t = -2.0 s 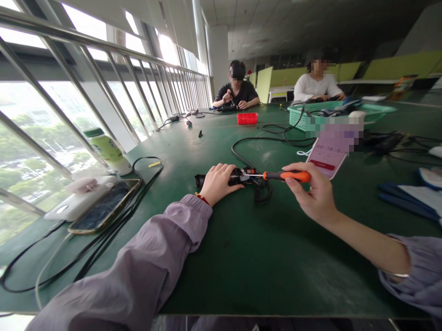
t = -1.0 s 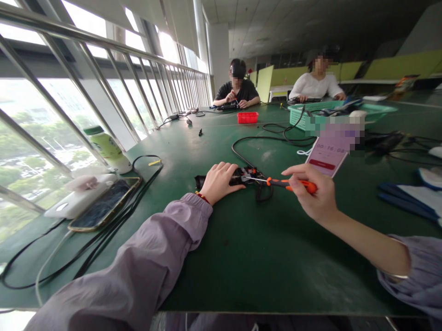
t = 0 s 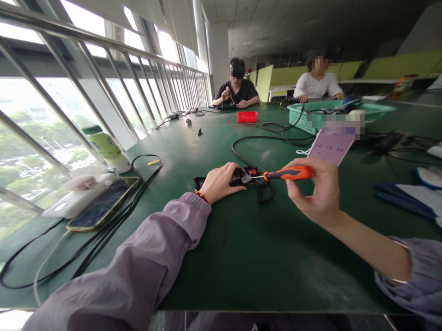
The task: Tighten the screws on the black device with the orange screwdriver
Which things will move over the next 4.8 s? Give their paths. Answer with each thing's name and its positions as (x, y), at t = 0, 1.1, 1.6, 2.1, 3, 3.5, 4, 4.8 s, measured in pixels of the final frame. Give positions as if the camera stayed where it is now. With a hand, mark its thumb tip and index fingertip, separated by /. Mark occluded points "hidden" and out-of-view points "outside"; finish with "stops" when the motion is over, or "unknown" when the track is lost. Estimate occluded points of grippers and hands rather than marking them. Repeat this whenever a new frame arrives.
orange and black screwdriver: (282, 175) (285, 185) (283, 181) (282, 181) (285, 188) (282, 185) stops
left hand: (245, 189)/(238, 171) (241, 178)/(239, 172) stops
right hand: (286, 183)/(294, 164) (282, 188)/(288, 176) (282, 189)/(288, 173) (284, 188)/(287, 175) (282, 189)/(285, 177) (280, 191)/(287, 175) stops

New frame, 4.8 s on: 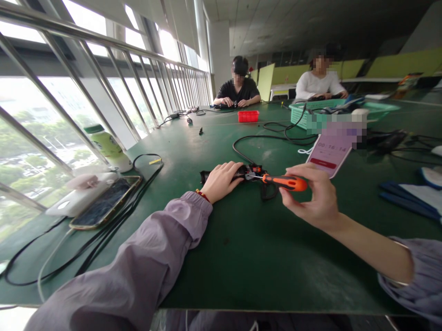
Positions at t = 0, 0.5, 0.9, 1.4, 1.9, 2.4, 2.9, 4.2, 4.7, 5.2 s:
right hand: (280, 189)/(286, 174) (279, 191)/(282, 180) (279, 193)/(281, 181) (280, 190)/(282, 183) (281, 187)/(285, 176) (283, 188)/(291, 169) (281, 189)/(284, 177) (283, 188)/(286, 178) (282, 190)/(286, 175) (281, 190)/(284, 179)

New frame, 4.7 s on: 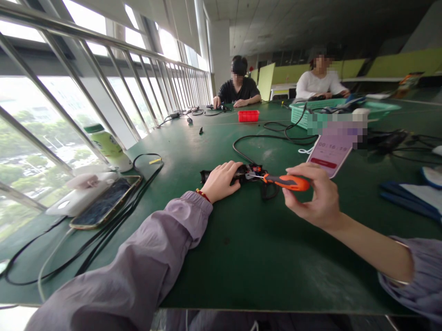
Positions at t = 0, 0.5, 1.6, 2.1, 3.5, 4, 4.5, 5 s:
orange and black screwdriver: (282, 181) (283, 187) (281, 181) (282, 186) (284, 188) (283, 183) (282, 182) (294, 188)
right hand: (283, 190)/(286, 175) (282, 190)/(285, 179) (283, 190)/(289, 172) (281, 192)/(285, 177) (280, 191)/(282, 180) (283, 189)/(284, 176) (283, 189)/(280, 175) (292, 185)/(287, 192)

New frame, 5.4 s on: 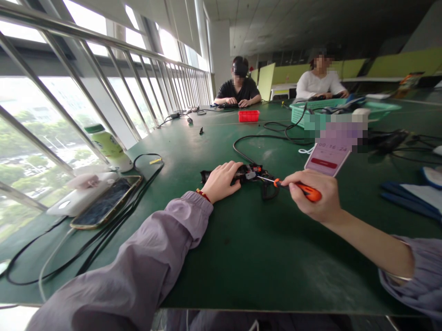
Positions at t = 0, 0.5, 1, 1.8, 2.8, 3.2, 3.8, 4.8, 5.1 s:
orange and black screwdriver: (293, 188) (291, 180) (285, 177) (286, 177) (283, 174) (282, 173) (282, 179) (283, 182) (282, 174)
left hand: (238, 181)/(243, 166) (238, 181)/(244, 166) (234, 179)/(240, 164) (234, 179)/(238, 164) (235, 178)/(238, 163) stops
right hand: (291, 185)/(285, 188) (289, 179)/(287, 177) (287, 181)/(287, 170) (288, 178)/(289, 167) (286, 181)/(289, 165) (286, 181)/(290, 164) (283, 182)/(286, 166) (281, 182)/(282, 172) (284, 182)/(289, 163)

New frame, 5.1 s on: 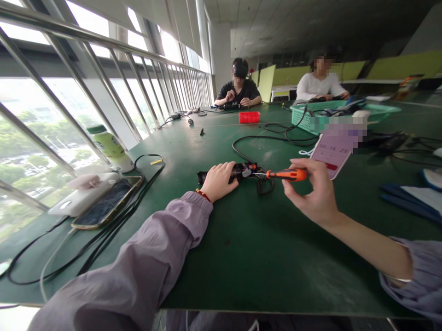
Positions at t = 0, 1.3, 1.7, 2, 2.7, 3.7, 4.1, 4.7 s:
orange and black screwdriver: (282, 175) (283, 180) (283, 182) (283, 180) (281, 174) (282, 185) (282, 183) (282, 175)
right hand: (284, 183)/(289, 165) (286, 182)/(285, 169) (283, 182)/(284, 172) (283, 182)/(284, 171) (285, 183)/(287, 166) (280, 185)/(280, 176) (282, 184)/(282, 173) (284, 183)/(285, 167)

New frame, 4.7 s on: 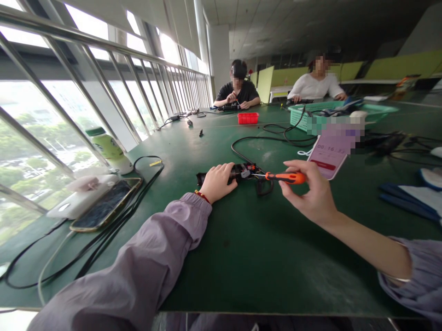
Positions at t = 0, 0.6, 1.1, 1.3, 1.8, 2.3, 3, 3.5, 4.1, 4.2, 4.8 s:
orange and black screwdriver: (280, 177) (280, 182) (279, 176) (280, 183) (279, 180) (280, 185) (266, 200) (263, 202) (267, 189) (269, 185) (273, 181)
black corded device: (229, 174) (229, 174) (229, 174) (230, 174) (229, 174) (229, 174) (198, 170) (157, 161) (175, 158) (193, 163) (237, 174)
left hand: (234, 180)/(234, 166) (234, 180)/(235, 166) (234, 180)/(234, 166) (234, 180)/(234, 166) (234, 180)/(234, 166) (234, 180)/(234, 166) (205, 175)/(198, 174) (155, 166)/(155, 158) (179, 162)/(182, 152) (198, 166)/(202, 156) (206, 165)/(208, 159)
right hand: (282, 184)/(283, 168) (279, 184)/(281, 173) (282, 184)/(283, 170) (280, 186)/(280, 174) (280, 185)/(280, 174) (279, 187)/(277, 179) (265, 209)/(255, 203) (265, 211)/(254, 206) (265, 201)/(256, 192) (267, 196)/(258, 187) (269, 191)/(263, 183)

